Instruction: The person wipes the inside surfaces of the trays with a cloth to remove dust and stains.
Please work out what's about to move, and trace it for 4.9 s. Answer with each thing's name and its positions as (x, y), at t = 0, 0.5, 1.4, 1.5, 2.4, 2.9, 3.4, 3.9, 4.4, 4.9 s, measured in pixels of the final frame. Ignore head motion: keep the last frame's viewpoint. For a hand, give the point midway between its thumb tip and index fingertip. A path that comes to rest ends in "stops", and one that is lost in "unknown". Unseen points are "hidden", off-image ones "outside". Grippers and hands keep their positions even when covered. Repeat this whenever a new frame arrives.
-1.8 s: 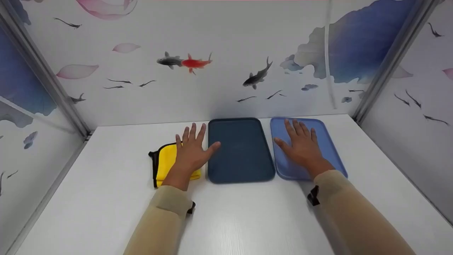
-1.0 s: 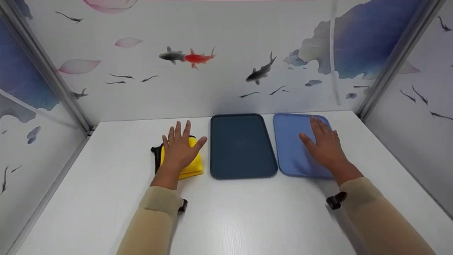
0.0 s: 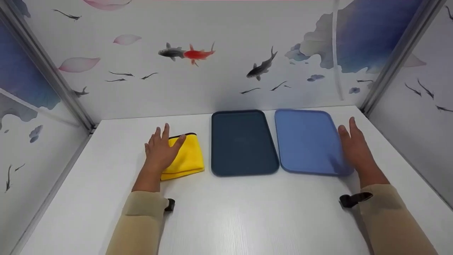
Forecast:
left hand: (179, 131) (173, 133) (167, 149) (168, 153) (168, 159) (169, 154) (169, 154) (171, 151) stops
right hand: (348, 123) (353, 126) (352, 139) (351, 141) (345, 148) (346, 151) (348, 151) (348, 150) (347, 149) (343, 145)

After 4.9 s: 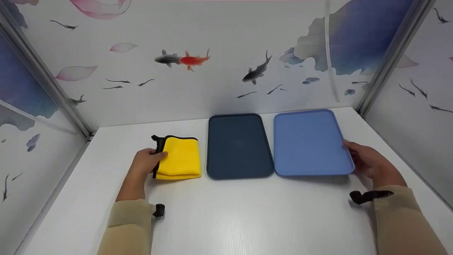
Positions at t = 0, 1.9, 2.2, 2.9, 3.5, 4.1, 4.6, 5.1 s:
yellow cloth with black trim: (178, 158) (176, 154) (176, 154) (173, 151) (192, 144) (242, 142) (253, 144) (255, 148)
light blue tray: (311, 142) (310, 136) (301, 135) (291, 141) (288, 145) (288, 142) stops
left hand: (168, 153) (168, 148) (169, 147) (169, 142) (190, 134) (244, 137) (262, 153) (267, 158)
right hand: (340, 146) (344, 143) (336, 142) (327, 146) (322, 148) (323, 146) stops

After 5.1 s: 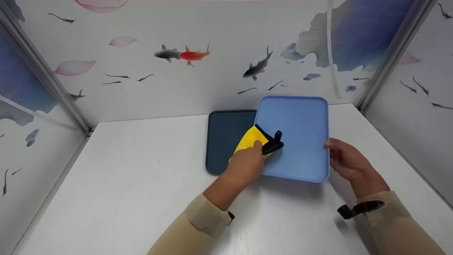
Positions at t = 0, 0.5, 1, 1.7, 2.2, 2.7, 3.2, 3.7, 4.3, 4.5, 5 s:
yellow cloth with black trim: (255, 145) (261, 147) (283, 152) (304, 158) (290, 154) (276, 146) (272, 138) (275, 133) (297, 129) (306, 127) (308, 127)
left hand: (267, 154) (276, 157) (296, 164) (319, 178) (299, 170) (277, 160) (269, 149) (270, 142) (302, 141) (312, 142) (314, 140)

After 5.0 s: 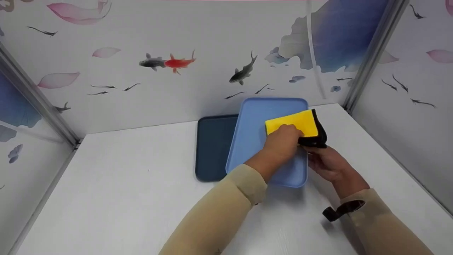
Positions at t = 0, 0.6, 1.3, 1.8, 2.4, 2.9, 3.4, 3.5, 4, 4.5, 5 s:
yellow cloth with black trim: (294, 128) (273, 124) (256, 123) (257, 115) (265, 106) (300, 114) (292, 115) (288, 114) (263, 107) (252, 105) (251, 112)
left hand: (301, 141) (273, 135) (254, 133) (251, 121) (263, 116) (291, 121) (289, 123) (283, 121) (261, 116) (252, 115) (252, 122)

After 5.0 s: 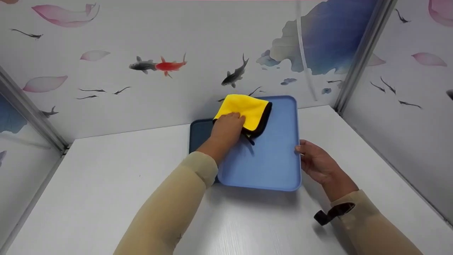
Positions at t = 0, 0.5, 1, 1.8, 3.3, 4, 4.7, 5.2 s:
yellow cloth with black trim: (243, 115) (243, 121) (245, 130) (244, 143) (257, 158) (270, 162) (259, 158) (248, 150)
light blue tray: (260, 142) (261, 142) (263, 138) (267, 137) (270, 134) (268, 132) (269, 132) (272, 132)
left hand: (245, 124) (245, 131) (245, 141) (244, 153) (256, 173) (272, 175) (258, 169) (248, 162)
right hand: (295, 145) (295, 144) (298, 143) (299, 142) (300, 141) stops

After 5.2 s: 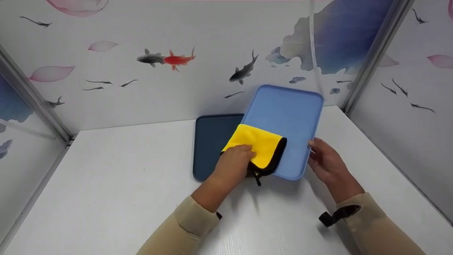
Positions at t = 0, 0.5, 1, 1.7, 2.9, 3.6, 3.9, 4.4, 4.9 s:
yellow cloth with black trim: (255, 148) (255, 146) (258, 142) (275, 142) (260, 130) (257, 127) (260, 126) (275, 122) (290, 122)
light blue tray: (280, 130) (280, 130) (277, 132) (272, 135) (271, 134) (269, 136) stops
left hand: (254, 160) (253, 154) (259, 149) (276, 152) (260, 141) (255, 136) (260, 136) (277, 135) (293, 135)
right hand: (310, 139) (308, 139) (308, 140) (307, 141) (304, 142) stops

